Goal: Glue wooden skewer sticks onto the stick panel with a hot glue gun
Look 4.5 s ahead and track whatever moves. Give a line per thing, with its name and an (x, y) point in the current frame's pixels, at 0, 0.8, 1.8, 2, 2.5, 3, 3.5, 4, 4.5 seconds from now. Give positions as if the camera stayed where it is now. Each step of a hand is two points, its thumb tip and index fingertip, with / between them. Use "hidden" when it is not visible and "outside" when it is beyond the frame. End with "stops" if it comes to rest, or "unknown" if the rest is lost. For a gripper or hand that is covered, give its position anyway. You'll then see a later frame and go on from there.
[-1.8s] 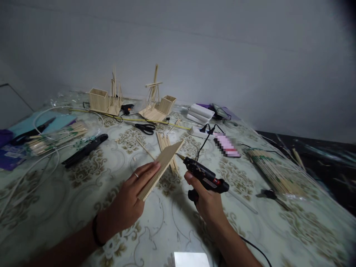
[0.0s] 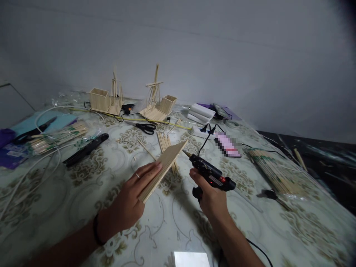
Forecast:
wooden stick panel: (164, 166) (166, 169) (166, 169) (166, 170) (166, 170) (146, 154) (133, 147) (163, 194) (160, 207)
black hot glue gun: (210, 174) (215, 171) (217, 171) (218, 171) (220, 169) (205, 163) (201, 166) stops
single wooden skewer: (147, 151) (147, 151) (147, 151) (147, 151) (147, 151) (147, 151) (146, 160) (193, 158) (205, 147)
left hand: (143, 189)/(162, 166) (145, 190)/(164, 167) (145, 190)/(165, 168) (145, 191)/(165, 168) (146, 191)/(165, 169) (142, 162)/(147, 160) (131, 154)/(136, 152) (143, 179)/(140, 166) (146, 184)/(144, 163)
right hand: (190, 170)/(189, 172) (194, 167)/(193, 173) (196, 165)/(196, 171) (197, 164)/(196, 170) (197, 163)/(197, 169) (199, 166)/(205, 164) (164, 165)/(164, 165) (192, 156)/(192, 160) (214, 161)/(213, 158)

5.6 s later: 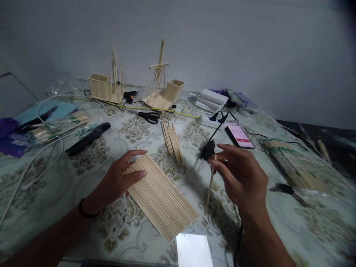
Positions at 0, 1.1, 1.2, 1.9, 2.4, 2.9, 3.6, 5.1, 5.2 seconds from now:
wooden stick panel: (159, 196) (160, 206) (161, 207) (163, 210) (164, 211) (165, 210) (165, 205) (154, 176) (153, 175)
single wooden skewer: (211, 182) (184, 186) (183, 187) (182, 191) (181, 194) (184, 194) (187, 189) (165, 154) (165, 153)
left hand: (147, 172)/(147, 153) (151, 181)/(157, 162) (152, 182)/(158, 163) (152, 181)/(157, 164) (152, 181)/(157, 164) (152, 180)/(156, 164) (150, 176)/(152, 159) (129, 152)/(122, 134) (129, 151)/(122, 135)
right hand: (211, 159)/(218, 147) (171, 180)/(168, 171) (169, 180)/(167, 172) (167, 182)/(166, 175) (170, 177)/(164, 176) (170, 177)/(163, 175) (173, 178)/(165, 175) (197, 183)/(191, 174) (196, 181)/(191, 174)

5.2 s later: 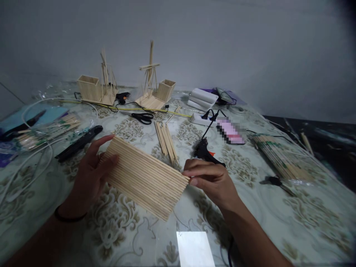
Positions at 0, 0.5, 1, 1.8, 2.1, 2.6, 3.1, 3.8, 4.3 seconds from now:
wooden stick panel: (146, 178) (145, 174) (146, 175) (145, 171) (143, 168) (142, 169) (142, 168) (140, 166) (141, 165)
right hand: (187, 182)/(183, 174) (186, 174)/(181, 169) (185, 172)/(180, 167) (186, 168)/(181, 164) (187, 162)/(182, 160) (190, 158)/(187, 169) (183, 163)/(184, 173) (190, 161)/(192, 175) (185, 160)/(188, 161)

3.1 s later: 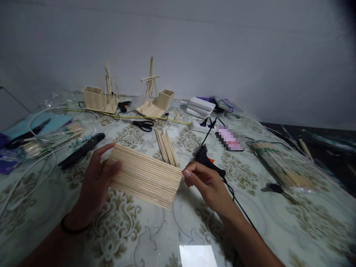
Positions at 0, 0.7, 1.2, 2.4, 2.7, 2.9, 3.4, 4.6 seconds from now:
wooden stick panel: (144, 175) (141, 173) (143, 172) (160, 180) (167, 183) (168, 186) (172, 175) (133, 153)
left hand: (122, 160)/(114, 146) (120, 159)/(112, 144) (122, 158)/(116, 144) (121, 192)/(132, 196) (125, 197)/(138, 201) (132, 194)/(136, 201) (127, 187)/(138, 156) (126, 168)/(125, 153)
right hand: (184, 169)/(185, 180) (190, 168)/(193, 182) (185, 166)/(189, 167) (214, 202)/(188, 143) (208, 202)/(195, 140) (208, 201)/(196, 141) (206, 201)/(205, 141) (231, 143)/(225, 156)

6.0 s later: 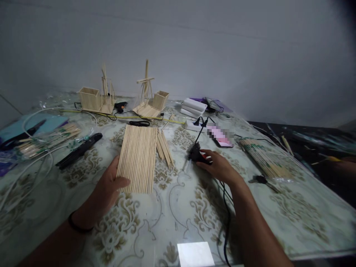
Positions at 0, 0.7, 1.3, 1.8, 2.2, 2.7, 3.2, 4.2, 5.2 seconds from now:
wooden stick panel: (137, 158) (139, 160) (147, 172) (146, 172) (146, 173) (146, 171) (145, 170) (142, 169) (146, 172)
black hot glue gun: (197, 156) (218, 143) (205, 154) (202, 156) (201, 158) (199, 159) (197, 162) (193, 168) (200, 161)
left hand: (134, 180)/(134, 157) (133, 182)/(132, 160) (142, 186)/(140, 164) (141, 185)/(139, 163) (141, 185)/(139, 165) (140, 184)/(137, 166) (139, 183)/(136, 165) (140, 181)/(136, 166) (141, 184)/(137, 166)
right hand: (198, 162)/(198, 152) (205, 148)/(207, 152) (198, 158)/(188, 163) (192, 159)/(186, 165) (189, 161)/(190, 168) (188, 163)/(191, 170) (186, 165)/(193, 172) (181, 174)/(191, 179) (187, 165)/(191, 169)

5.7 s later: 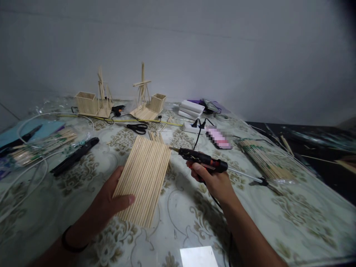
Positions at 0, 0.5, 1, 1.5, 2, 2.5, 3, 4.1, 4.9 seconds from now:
wooden stick panel: (142, 179) (142, 178) (139, 173) (138, 171) (135, 178) (136, 181) (134, 180) (132, 176) (135, 178)
black hot glue gun: (202, 159) (197, 164) (192, 171) (189, 174) (188, 182) (187, 181) (187, 181) (184, 184) (185, 177)
left hand: (136, 191)/(134, 171) (136, 191)/(134, 171) (133, 188)/(131, 171) (135, 187)/(132, 170) (135, 193)/(130, 163) (136, 197)/(130, 161) (135, 196)/(129, 161) (135, 191)/(126, 164) (136, 194)/(129, 164)
right hand: (189, 162)/(189, 164) (185, 168)/(187, 173) (181, 177)/(187, 181) (180, 180)/(187, 185) (183, 192)/(186, 194) (182, 190)/(185, 192) (181, 191)/(185, 193) (176, 192)/(182, 194) (175, 183)/(183, 187)

